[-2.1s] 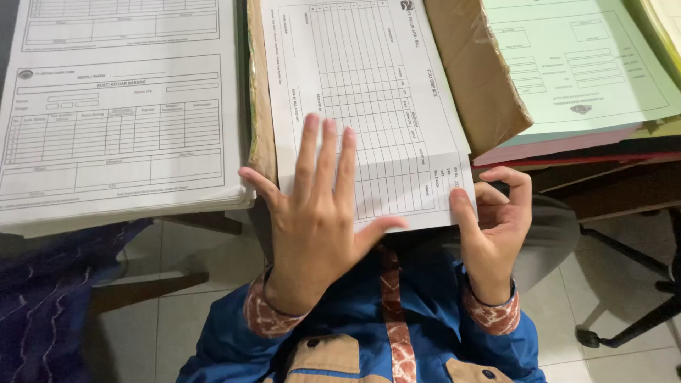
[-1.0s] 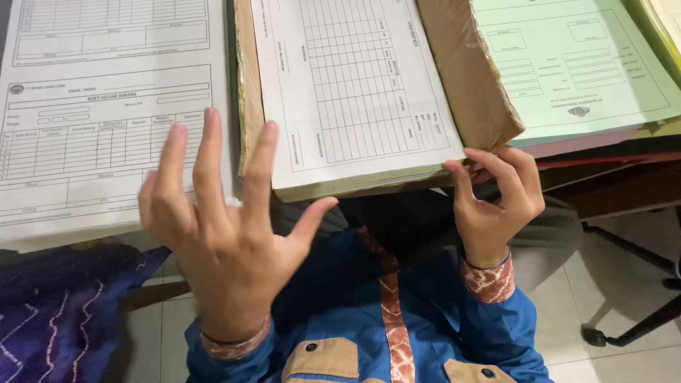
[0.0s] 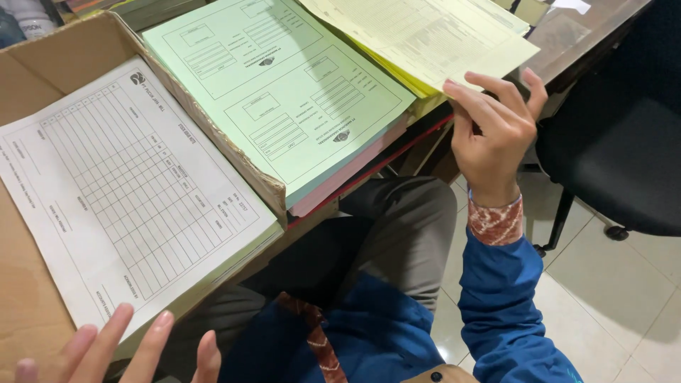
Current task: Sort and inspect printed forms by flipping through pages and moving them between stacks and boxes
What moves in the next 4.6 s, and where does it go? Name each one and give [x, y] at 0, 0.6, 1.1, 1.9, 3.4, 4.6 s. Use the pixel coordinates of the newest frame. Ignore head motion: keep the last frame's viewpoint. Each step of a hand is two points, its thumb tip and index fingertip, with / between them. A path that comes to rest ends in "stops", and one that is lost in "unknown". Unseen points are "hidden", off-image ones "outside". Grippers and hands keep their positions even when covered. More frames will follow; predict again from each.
yellow form with round emblem: [426, 30] [260, 206] [176, 246] [110, 202] [58, 167] [58, 167]
green two-section form: [279, 85] [279, 85] [279, 85] [279, 85] [279, 110] [176, 225]
right hand: [457, 94]/[445, 90] [340, 317]/[319, 316] [317, 287]/[305, 289] [264, 261]/[267, 246] [364, 176]/[334, 182] [340, 242]/[343, 240]

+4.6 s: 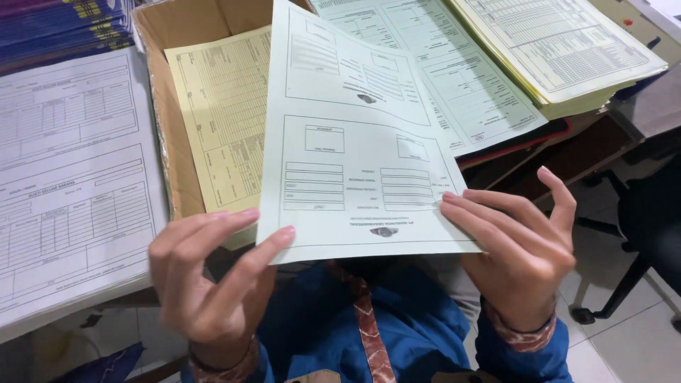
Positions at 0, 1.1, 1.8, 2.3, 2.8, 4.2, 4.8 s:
green two-section form: [351, 138] [339, 194] [344, 238] [268, 222] [289, 221] [264, 125] [261, 119]
left hand: [298, 229]/[287, 231] [220, 252]/[213, 248] [248, 238]/[262, 225] [249, 272]/[264, 258] [245, 266]/[254, 255] [326, 241]/[308, 198] [319, 235]/[306, 193]
right hand: [436, 215]/[439, 213] [522, 199]/[520, 197] unknown

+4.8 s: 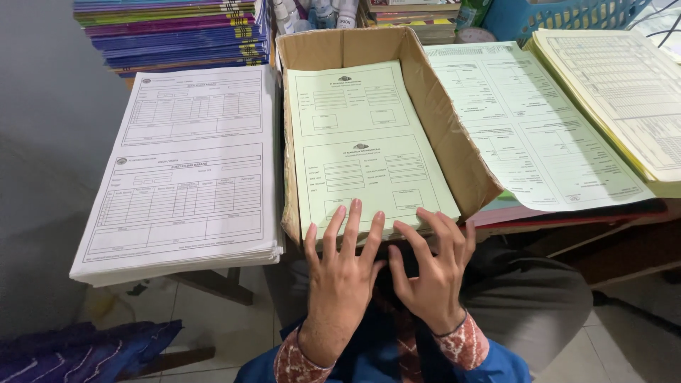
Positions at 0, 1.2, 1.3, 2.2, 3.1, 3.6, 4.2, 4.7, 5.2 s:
green two-section form: [360, 140] [360, 145] [360, 145] [360, 145] [360, 145] [360, 145] [360, 145] [360, 145] [378, 229]
white two-section goods issue form: [189, 157] [189, 157] [189, 157] [189, 177] [326, 175] [342, 163] [341, 157] [334, 156] [334, 156]
left hand: [381, 256]/[381, 214] [374, 271]/[363, 258] [342, 279]/[331, 269] [207, 260]/[207, 251] [377, 276]/[383, 263] [390, 264]/[389, 238] [333, 253]/[340, 236] [305, 245]/[325, 227] [315, 249]/[328, 232]
right hand: [393, 244]/[396, 225] [408, 238]/[404, 221] [411, 238]/[406, 222] [426, 236]/[420, 219] [415, 259]/[430, 240] [433, 252]/[434, 249] [427, 235]/[431, 243] [453, 245]/[451, 241] [443, 246]/[446, 237]

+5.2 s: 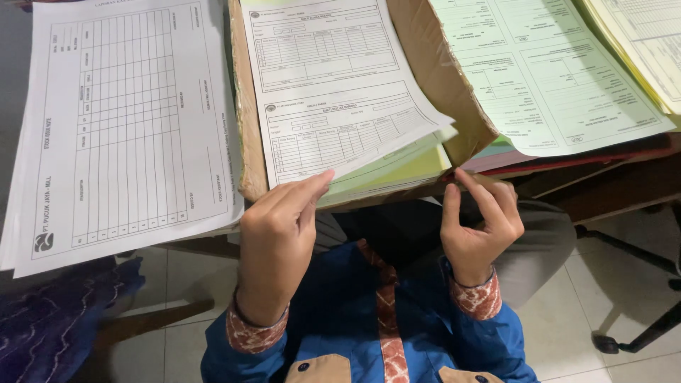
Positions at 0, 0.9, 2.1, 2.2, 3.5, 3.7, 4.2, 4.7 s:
white two-section goods issue form: [330, 85] [341, 98] stops
yellow form with dense grid: [644, 37] [644, 37] outside outside outside outside outside [463, 131]
left hand: [317, 192]/[331, 172] [301, 209]/[268, 156] [434, 263]/[436, 235] [442, 256]/[445, 233] [450, 248]/[456, 225] [453, 244]/[457, 224] [452, 244]/[452, 222] [401, 251]/[403, 241]
right hand: [456, 181]/[460, 171] [433, 170]/[464, 168] outside outside outside outside outside [423, 307]/[402, 269]

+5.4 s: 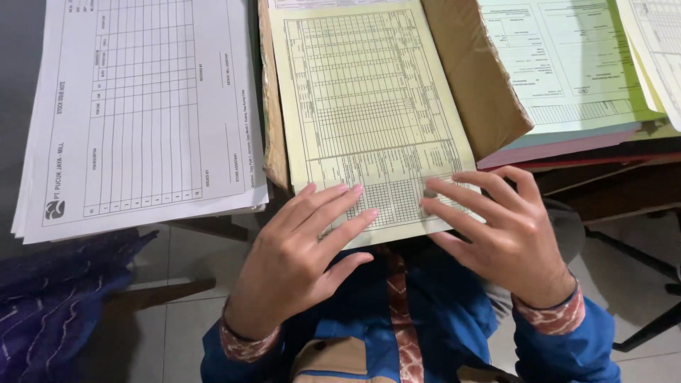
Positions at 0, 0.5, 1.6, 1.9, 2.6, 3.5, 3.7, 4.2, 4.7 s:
yellow form with dense grid: [367, 117] [360, 78] [345, 69] stops
green four-section form: [548, 48] [548, 48] [516, 31] [527, 38] [563, 138] [579, 293] [605, 271] [539, 182] [363, 181]
left hand: [373, 253]/[374, 213] [402, 223]/[364, 146] [381, 224]/[355, 159] [382, 224]/[355, 158] [393, 208]/[360, 136] [396, 265]/[414, 263] [439, 302]/[450, 223] [418, 282]/[421, 248] [317, 224]/[298, 176]
right hand: [423, 226]/[422, 203] [539, 184]/[528, 150] [509, 129]/[522, 93] [530, 125]/[530, 118] [638, 223]/[640, 192] outside outside [651, 117]/[652, 104] [463, 314]/[481, 233]

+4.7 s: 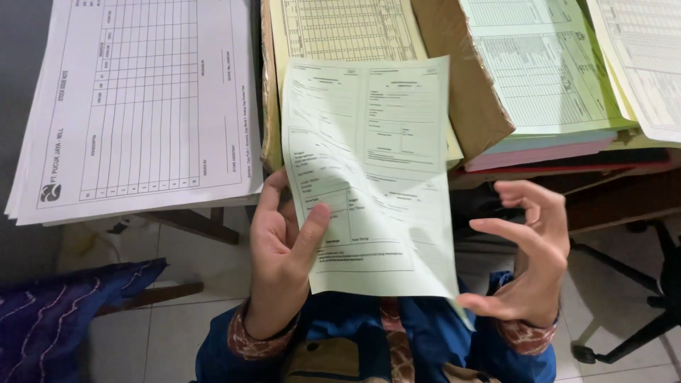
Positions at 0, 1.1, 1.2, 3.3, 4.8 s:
green four-section form: [367, 176] [343, 77] [344, 77] [386, 46] [386, 46]
white stock issue note form: [144, 96] [144, 96] [144, 96] [436, 201] [440, 188]
left hand: [325, 210]/[306, 167] [321, 189]/[330, 183] [317, 178]/[327, 181] [346, 197]/[378, 222] [425, 335]/[419, 267]
right hand: [461, 300]/[478, 225] [428, 197]/[458, 159] [429, 185]/[454, 158] [564, 163]/outside [525, 209]/[521, 181]

